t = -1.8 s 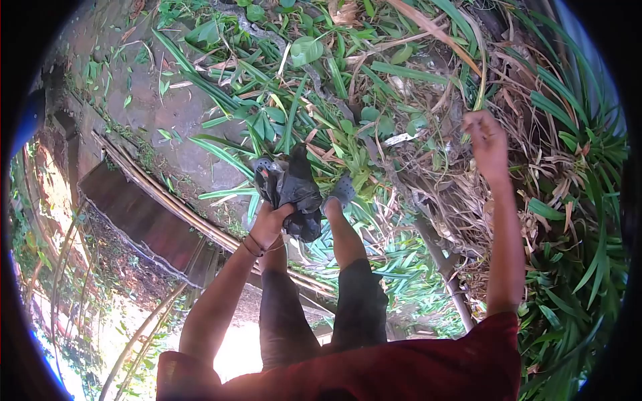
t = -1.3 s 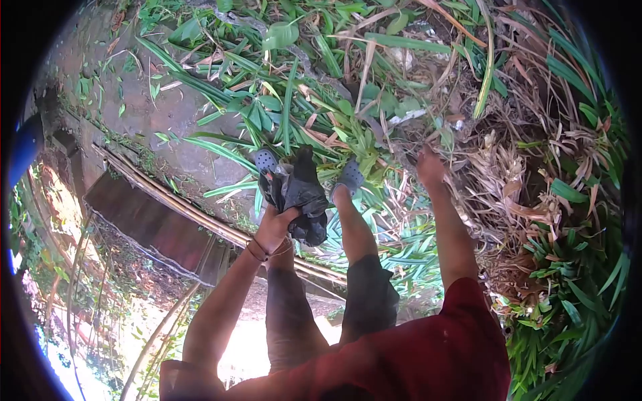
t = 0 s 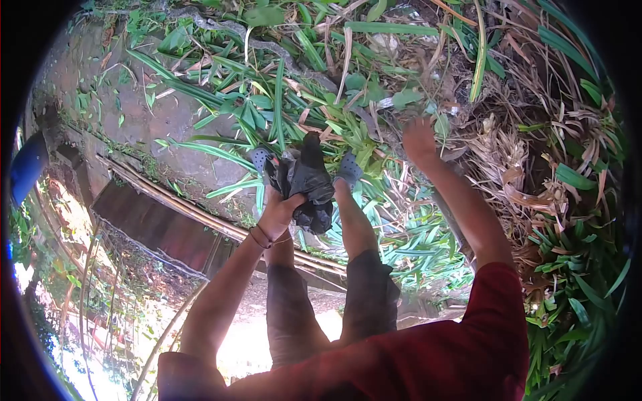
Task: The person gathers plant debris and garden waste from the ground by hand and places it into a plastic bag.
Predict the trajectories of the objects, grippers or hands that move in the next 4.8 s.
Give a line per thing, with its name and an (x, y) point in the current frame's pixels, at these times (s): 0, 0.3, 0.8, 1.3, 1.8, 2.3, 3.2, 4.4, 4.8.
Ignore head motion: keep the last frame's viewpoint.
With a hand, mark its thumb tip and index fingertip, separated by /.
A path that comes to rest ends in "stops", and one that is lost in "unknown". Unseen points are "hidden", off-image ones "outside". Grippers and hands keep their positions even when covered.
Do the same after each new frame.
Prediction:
crumpled black plastic bag: (306, 185) (309, 184) (317, 180) (325, 189) (298, 272) (195, 369) (157, 351) (50, 270) hidden
right hand: (410, 136)/(411, 127) (407, 149)/(416, 137) (414, 141)/(417, 136) (406, 153)/(416, 138) (397, 236)/(399, 220) (444, 284)/(449, 274) (264, 341)/(261, 329) unknown

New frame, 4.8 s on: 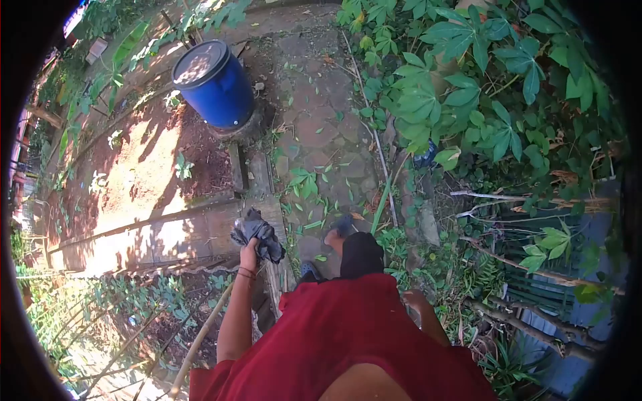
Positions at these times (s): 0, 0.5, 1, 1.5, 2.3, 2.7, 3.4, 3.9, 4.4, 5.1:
crumpled black plastic bag: (258, 235) (254, 177) (273, 116) (339, 95) (362, 103) (391, 104) (454, 110) (433, 114) stops
left hand: (255, 240)/(261, 242) (255, 142)/(262, 144) (268, 61)/(275, 64) (325, 13)/(327, 17) (361, 29)/(355, 31) (371, 29)/(370, 31) (307, 65)/(307, 70) (326, 67)/(327, 71) (324, 82)/(319, 89) (321, 101)/(323, 106)
right hand: (402, 295)/(400, 297) (364, 142)/(363, 142) (322, 62)/(327, 68) (349, 19)/(332, 24) (362, 30)/(359, 33) (379, 40)/(376, 43) (438, 51)/(437, 57) (397, 59)/(401, 62) (350, 83)/(355, 83) (336, 99)/(338, 98)

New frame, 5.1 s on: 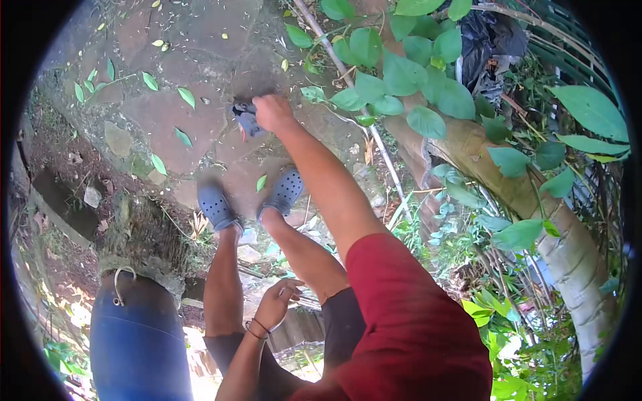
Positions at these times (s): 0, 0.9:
left hand: (293, 285)/(302, 286) (269, 345)/(282, 340)
right hand: (260, 113)/(261, 103) (575, 161)/(547, 127)

